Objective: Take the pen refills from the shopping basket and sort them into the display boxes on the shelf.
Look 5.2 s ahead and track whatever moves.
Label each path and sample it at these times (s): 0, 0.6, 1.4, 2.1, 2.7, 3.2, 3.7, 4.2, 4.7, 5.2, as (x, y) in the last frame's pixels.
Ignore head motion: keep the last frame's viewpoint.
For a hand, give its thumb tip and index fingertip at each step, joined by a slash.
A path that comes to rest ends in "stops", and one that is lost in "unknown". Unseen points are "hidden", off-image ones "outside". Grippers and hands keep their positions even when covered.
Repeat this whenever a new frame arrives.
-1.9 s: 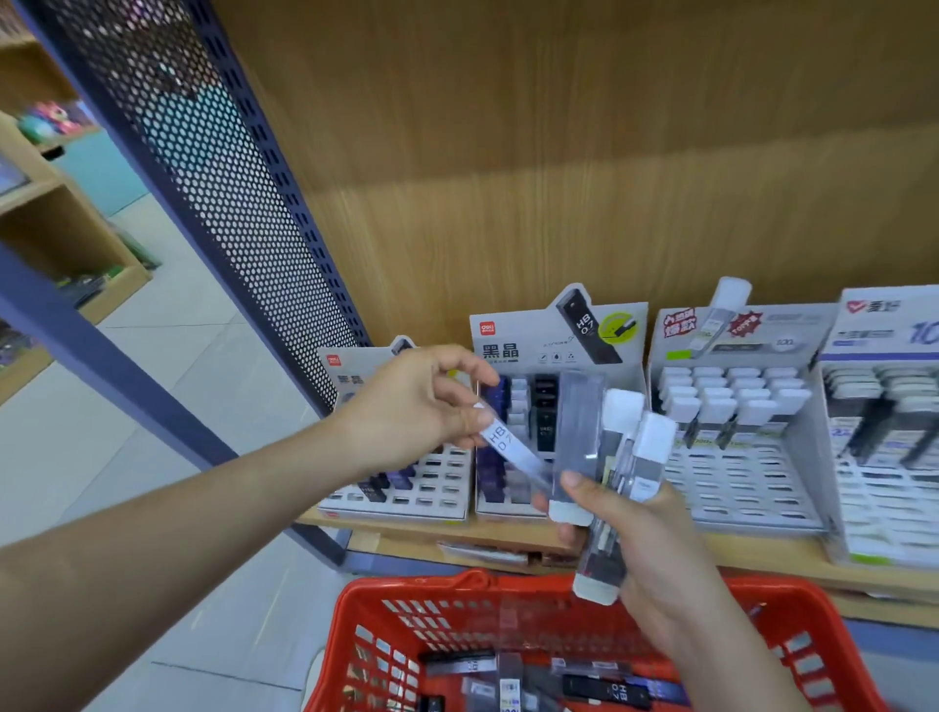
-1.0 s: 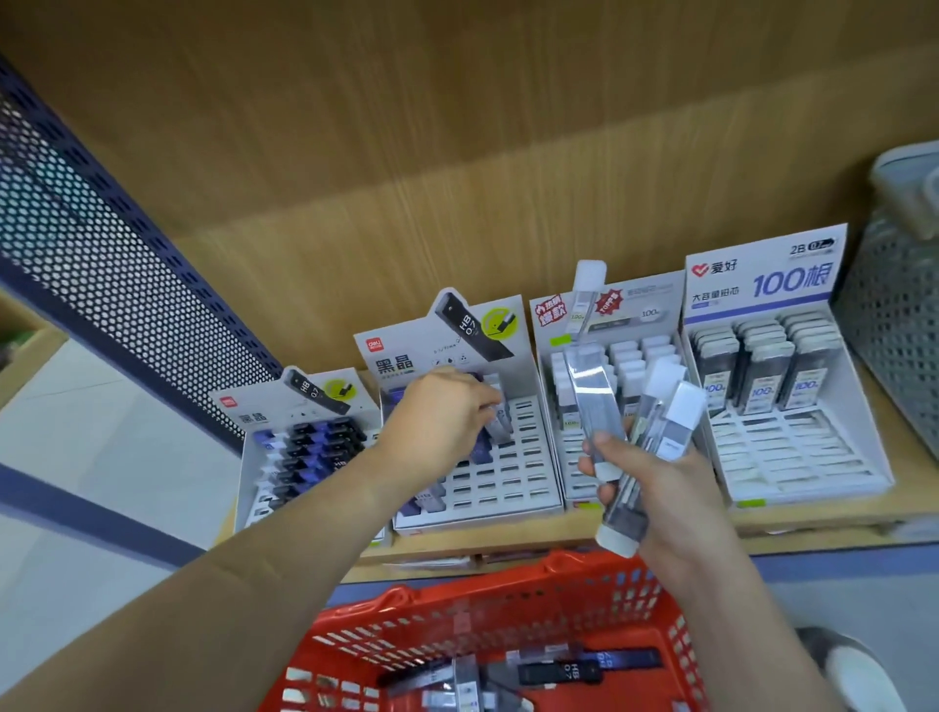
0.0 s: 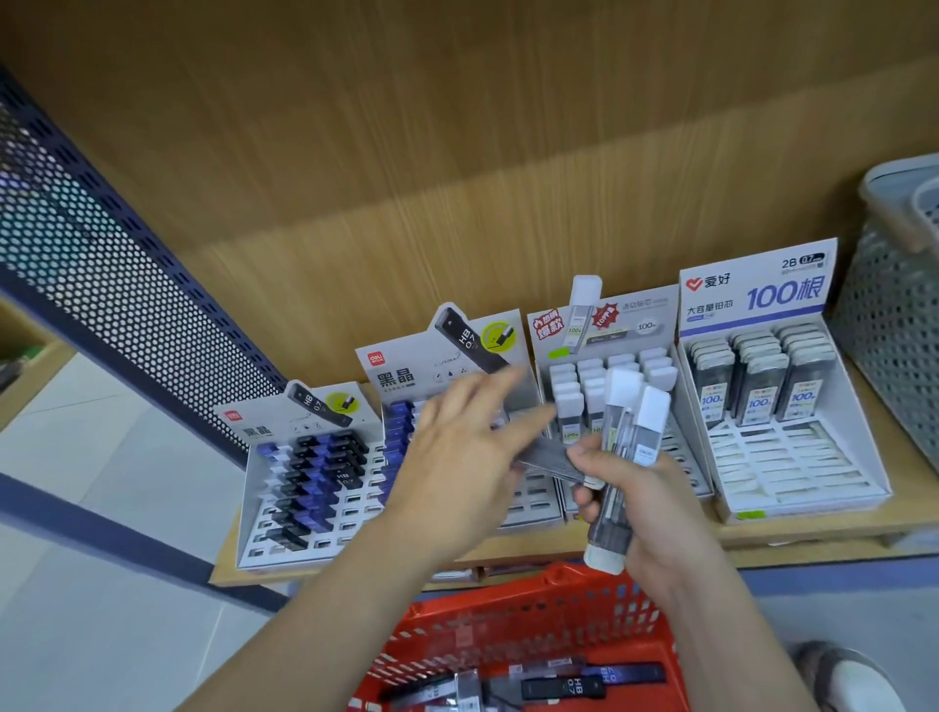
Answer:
wide clear refill case with blue 100 label: (552, 458) (537, 383) (733, 385) (726, 400) (739, 397) stops
slim refill case with white cap: (643, 440) (646, 431) (924, 486) (887, 490) (747, 449) (658, 371) (665, 392) (665, 403) (676, 399) (688, 395)
slim refill case with white cap: (618, 417) (609, 403) (910, 453) (833, 451) (833, 474) (860, 486) (813, 469) (808, 466) (751, 455) (704, 434)
wide clear refill case with blue 100 label: (612, 521) (632, 526) (830, 530) (811, 534) (817, 549) (801, 524) (779, 498) (802, 513) (801, 498) (781, 499)
left hand: (507, 467)/(548, 406) (589, 399)/(586, 381) (733, 352)/(728, 347) (728, 374)/(723, 368) (726, 423)/(786, 386) (646, 354)/(648, 340) (676, 379)/(670, 376) (673, 373)/(680, 363) (705, 374)/(729, 365) (680, 384)/(672, 391)
right hand: (561, 450)/(573, 447) (564, 463)/(567, 454) (824, 456)/(862, 451) (800, 462)/(826, 457) (757, 476)/(720, 455) (831, 422)/(795, 447) (793, 430)/(788, 439) (811, 429)/(790, 435) (760, 435)/(739, 438) (765, 436)/(736, 435)

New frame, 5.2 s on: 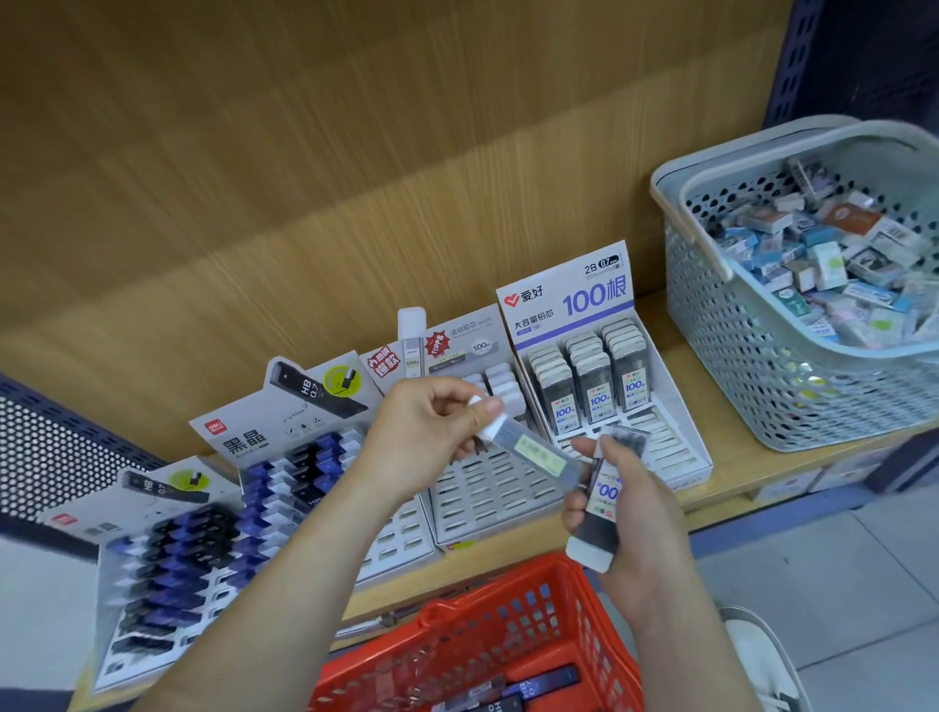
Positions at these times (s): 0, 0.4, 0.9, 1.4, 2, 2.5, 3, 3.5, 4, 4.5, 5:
slim refill case with white cap: (531, 448) (499, 429) (497, 428) (508, 426) (515, 429) stops
slim refill case with white cap: hidden hidden hidden hidden (604, 465) (599, 467) (536, 446) (503, 474) (465, 434) (480, 442) (488, 434)
wide clear refill case with blue 100 label: (606, 498) (619, 505) (614, 504) (608, 494) (613, 488) (607, 493) (568, 486) (559, 499) (563, 502) (571, 495) (538, 490)
left hand: (499, 405)/(494, 413) (493, 403)/(494, 408) (494, 413)/(498, 409) (498, 408)/(502, 390) (511, 414)/(519, 395) (512, 402)/(522, 382) (530, 391)/(530, 434) (473, 452)/(490, 420) (415, 415)/(430, 395) (459, 431)/(476, 411) (470, 432)/(480, 424)
right hand: (588, 438)/(563, 442) (594, 457)/(587, 453) (597, 464)/(578, 445) (593, 450)/(583, 447) (582, 452)/(581, 448) (584, 446)/(581, 448) (532, 467)/(531, 445) (518, 471)/(517, 473) (547, 457)/(528, 460) (567, 463)/(549, 459) (542, 464)/(540, 461)

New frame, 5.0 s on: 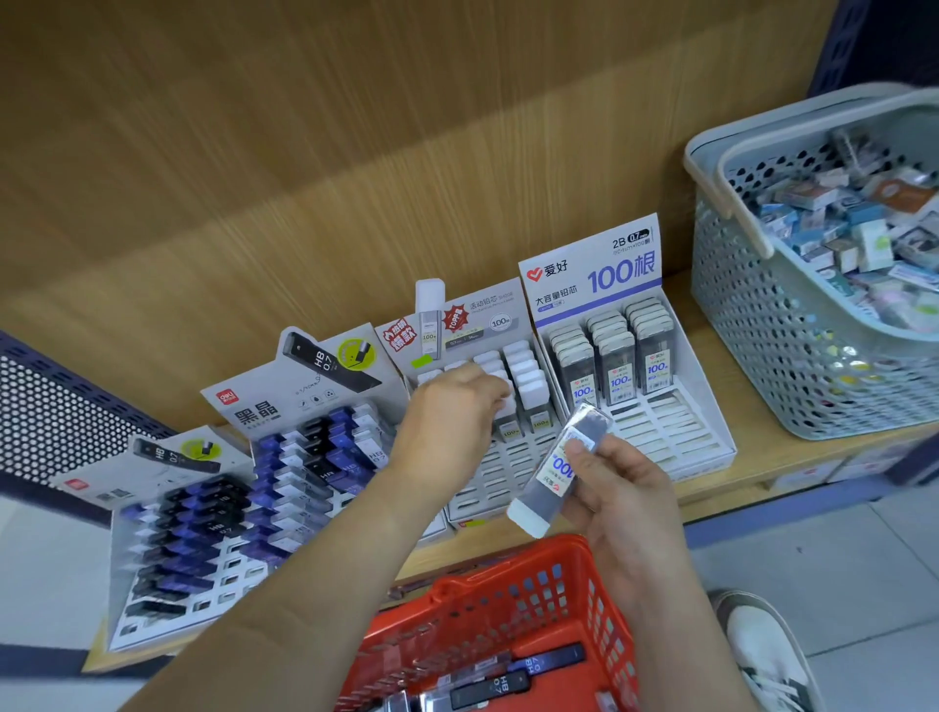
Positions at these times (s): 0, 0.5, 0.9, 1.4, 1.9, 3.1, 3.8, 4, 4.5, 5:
wide clear refill case with blue 100 label: (559, 470) (550, 447) (549, 379) (587, 395) stops
left hand: (487, 410)/(497, 402) (521, 437)/(513, 427) (523, 362)/(531, 340) (585, 380)/(592, 369) (572, 371)/(595, 365) outside outside outside outside outside
right hand: (563, 445)/(561, 441) (579, 437)/(598, 426) (645, 446)/(675, 434) (627, 469)/(694, 439) (621, 469)/(681, 438) (519, 681)/(513, 668) outside outside outside outside

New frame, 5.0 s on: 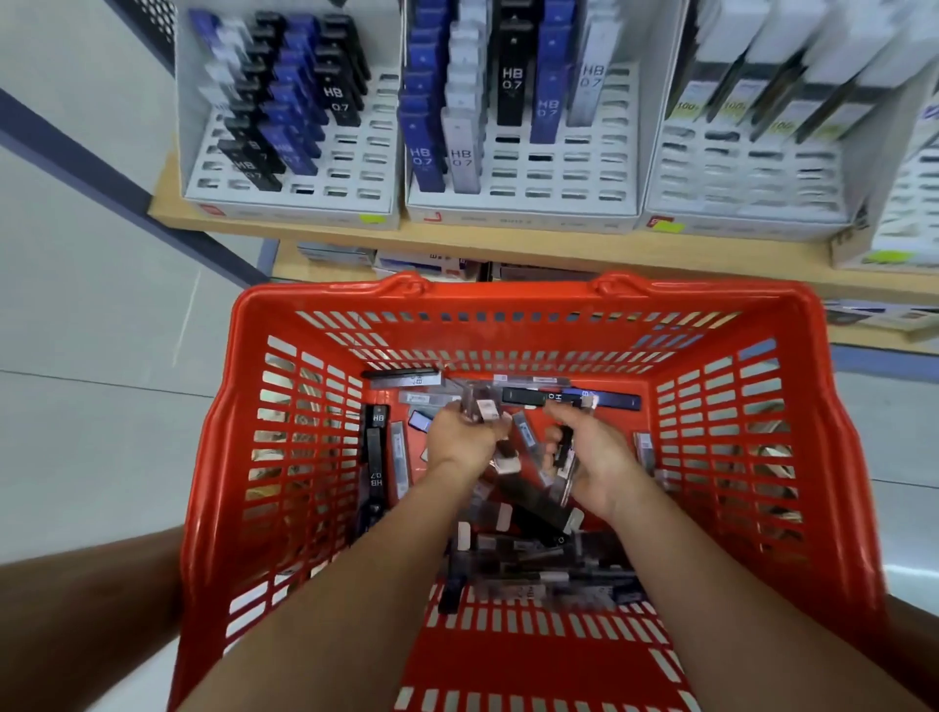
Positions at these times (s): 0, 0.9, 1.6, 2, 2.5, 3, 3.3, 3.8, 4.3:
pale lavender HB 0.7 refill case: hidden (392, 300) (438, 150) (520, 129) (556, 166) (603, 9) (593, 73) (594, 92) (594, 87)
wide clear refill case with blue 100 label: hidden hidden (570, 229) (610, 76) (629, 38) (815, 131) (803, 129) (797, 121) (780, 76)
wide clear refill case with blue 100 label: (491, 426) (494, 376) (593, 322) (613, 212) (660, 182) (782, 208) (763, 215) (765, 223) (762, 200)
left hand: (514, 420)/(497, 421) (416, 189)/(429, 206) (371, 74)/(341, 109) (510, 142)/(495, 133) (612, 104)/outside outside (597, 33)/(608, 13) (600, 49)/(611, 42) (778, 181)/(774, 132)
right hand: (542, 407)/(538, 418) (421, 314)/(414, 318) (537, 220)/(521, 232) (520, 116)/(545, 92) (562, 98)/(581, 78) (828, 98)/(754, 121) (794, 118)/(737, 126) (793, 114)/(735, 133) (745, 99)/(730, 105)

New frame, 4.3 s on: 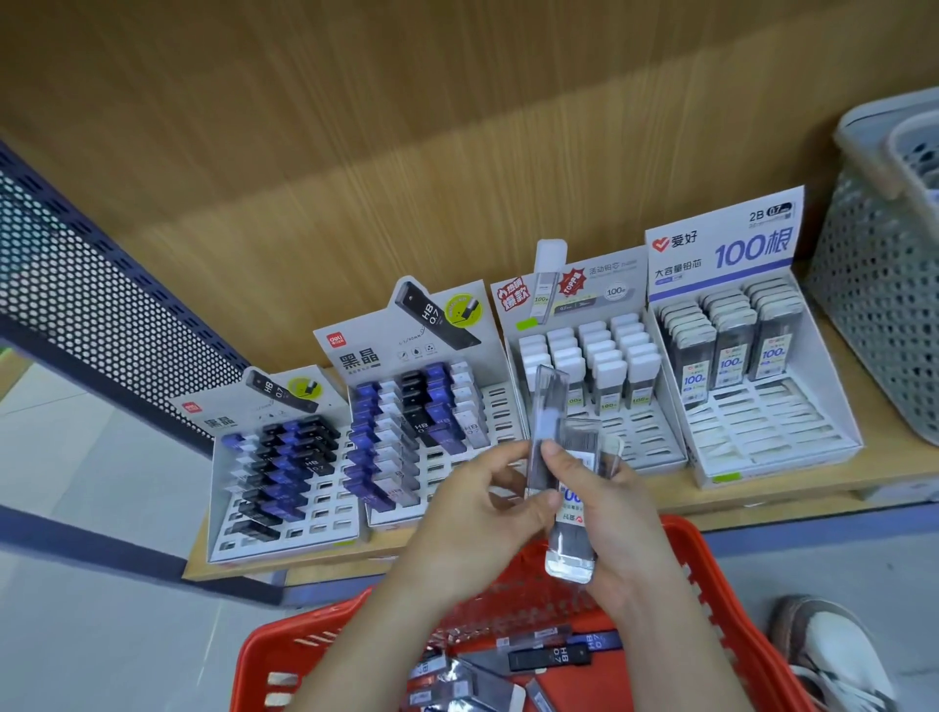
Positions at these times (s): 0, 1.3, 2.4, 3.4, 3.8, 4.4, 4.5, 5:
wide clear refill case with blue 100 label: (544, 433) (720, 335) (763, 352) stops
wide clear refill case with blue 100 label: (574, 499) (803, 482) (808, 453) (800, 430) (750, 390) (800, 339) stops
black HB 0.7 refill case: hidden hidden (841, 481) (843, 493) (827, 485) (830, 471) (833, 470) (824, 465)
left hand: (570, 492)/(564, 453) (692, 301)/(698, 307) (772, 328)/(746, 337) (794, 363)/(774, 375) (716, 368)/(725, 346) (819, 305)/(833, 287) stops
right hand: (535, 445)/(530, 447) (776, 425)/(798, 411) (823, 436)/(797, 414) (812, 424)/(845, 449) (821, 407)/(796, 415) (811, 457)/(825, 427) (813, 455)/(826, 425) (806, 459)/(812, 424)

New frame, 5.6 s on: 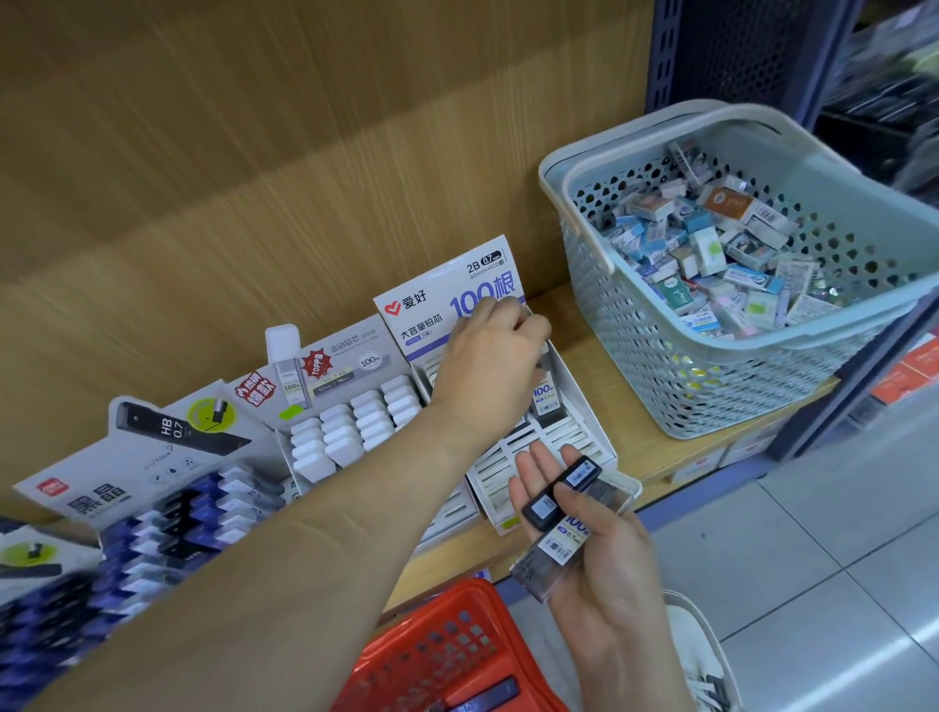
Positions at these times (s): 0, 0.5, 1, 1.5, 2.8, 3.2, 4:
black HB 0.7 refill case: (562, 492) (556, 490) (521, 469) (417, 482) (9, 672) (61, 651) hidden
wide clear refill case with blue 100 label: (572, 534) (565, 533) (531, 522) (508, 522) (166, 667) (156, 679) (107, 675)
left hand: (538, 362)/(537, 332) (528, 358)/(535, 311) (517, 506)/(497, 497) (381, 492)/(399, 460) outside/(3, 647) (5, 709)/(38, 679) (30, 683)/(46, 626)
right hand: (544, 490)/(547, 447) (539, 487)/(540, 444) (517, 456)/(501, 424) (454, 481)/(453, 475) (144, 626)/(132, 630) (134, 663)/(119, 648) (108, 645)/(93, 671)

